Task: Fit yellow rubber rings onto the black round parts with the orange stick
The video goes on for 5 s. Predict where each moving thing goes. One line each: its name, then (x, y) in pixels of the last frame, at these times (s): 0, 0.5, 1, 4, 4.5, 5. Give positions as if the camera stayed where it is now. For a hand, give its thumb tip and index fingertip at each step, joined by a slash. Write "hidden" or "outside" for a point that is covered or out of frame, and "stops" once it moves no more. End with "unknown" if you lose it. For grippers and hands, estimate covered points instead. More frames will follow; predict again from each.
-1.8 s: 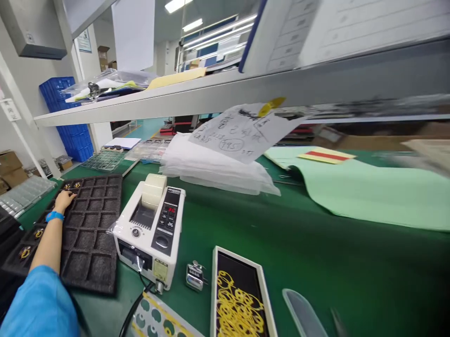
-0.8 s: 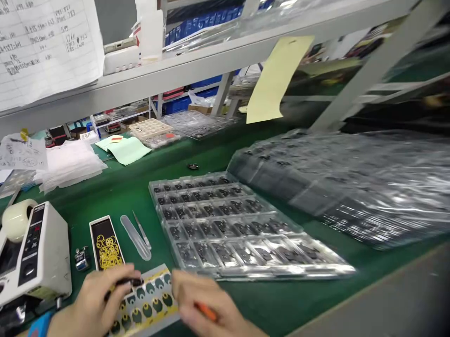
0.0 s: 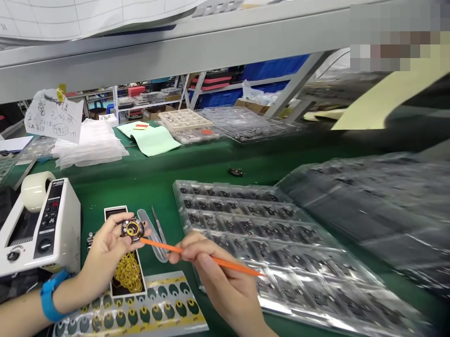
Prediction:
orange stick: (202, 257) (174, 278) (217, 278) (440, 114) (180, 211) (186, 215)
black round part with yellow ring: (132, 229) (135, 237) (137, 237) hidden hidden (123, 243)
right hand: (200, 251)/(181, 259) (190, 295)/(164, 288) (206, 276)/(183, 263) outside (186, 197)/(172, 210) (193, 202)/(178, 213)

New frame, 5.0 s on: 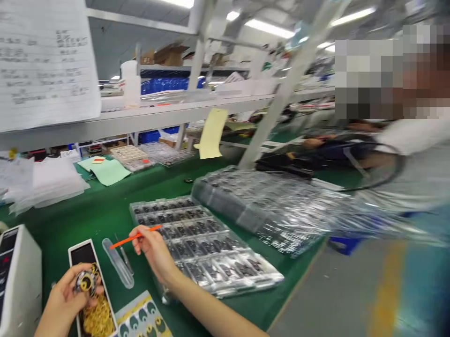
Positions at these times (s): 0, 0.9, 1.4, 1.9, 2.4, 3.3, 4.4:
orange stick: (135, 237) (99, 278) (110, 253) (127, 270) (188, 194) (115, 275) (126, 266)
black round part with yellow ring: (86, 283) (77, 283) (71, 267) (74, 283) (78, 282) (93, 284) (98, 286)
left hand: (97, 286)/(90, 267) (83, 297)/(84, 263) (73, 278)/(73, 255) (83, 282)/(77, 272) (82, 280)/(80, 270) (102, 295)/(100, 303) (97, 290)/(102, 262)
right hand: (136, 224)/(130, 237) (87, 271)/(83, 279) (90, 268)/(92, 277) (132, 272)/(120, 267) (189, 199)/(192, 196) (92, 295)/(103, 290) (107, 272)/(111, 290)

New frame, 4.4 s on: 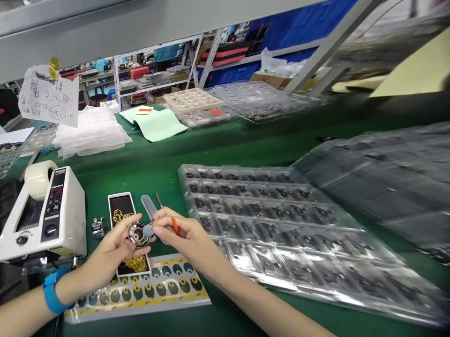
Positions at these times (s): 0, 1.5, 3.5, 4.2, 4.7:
orange stick: (175, 226) (147, 206) (171, 197) (147, 214) (134, 253)
black round part with yellow ring: (139, 234) (124, 218) (150, 221) (129, 240) (117, 272)
left hand: (139, 238)/(144, 214) (128, 228)/(128, 201) unknown
right hand: (151, 226)/(154, 241) (131, 212)/(136, 226) (156, 217)/(166, 219) (137, 241)/(138, 245) (134, 246)/(133, 249)

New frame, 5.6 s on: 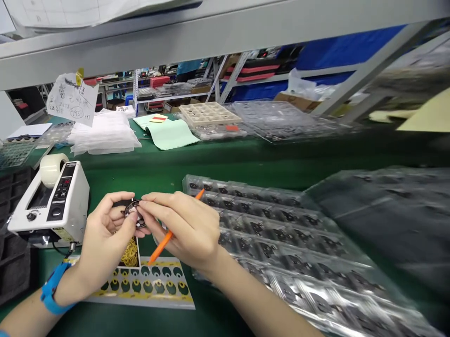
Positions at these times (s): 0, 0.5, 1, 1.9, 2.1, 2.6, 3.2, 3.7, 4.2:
orange stick: (174, 229) (173, 227) (169, 229) (160, 217) (187, 207) (167, 238) (163, 229) (164, 219) (161, 198)
black round part with yellow ring: (135, 213) (136, 214) (135, 213) (129, 204) (129, 214) (126, 218) (123, 214) (127, 207) (124, 198)
left hand: (144, 213)/(136, 201) (139, 216)/(141, 203) (135, 215)/(141, 201) (133, 205)/(127, 202) (137, 209)/(130, 207) (135, 219)/(125, 217) (132, 214)/(127, 210) (136, 208)/(130, 208) (126, 198)/(131, 201)
right hand: (146, 207)/(140, 208) (148, 214)/(140, 210) (146, 214)/(139, 210) (141, 204)/(139, 201) (156, 193)/(153, 193) (143, 219)/(147, 231) (138, 214)/(147, 227) (139, 208)/(151, 222) (138, 196)/(146, 214)

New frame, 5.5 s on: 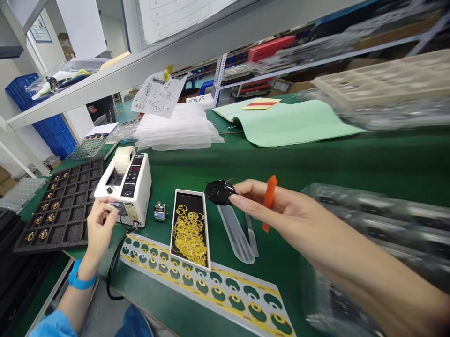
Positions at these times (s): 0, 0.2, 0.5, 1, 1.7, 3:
orange stick: (269, 201) (269, 195) (254, 194) (262, 192) (254, 196) hidden
piece of clear tape: (118, 208) (129, 204) (200, 191) (223, 200) (218, 204) hidden
left hand: (118, 209)/(118, 216) (131, 209)/(129, 216) (189, 193)/(175, 210) (217, 197)/(207, 212) (199, 193)/(188, 202) (146, 221)/(142, 195)
right hand: (224, 196)/(227, 206) (229, 192)/(226, 202) (231, 190)/(231, 203) (240, 189)/(244, 208) (229, 190)/(237, 209) unknown

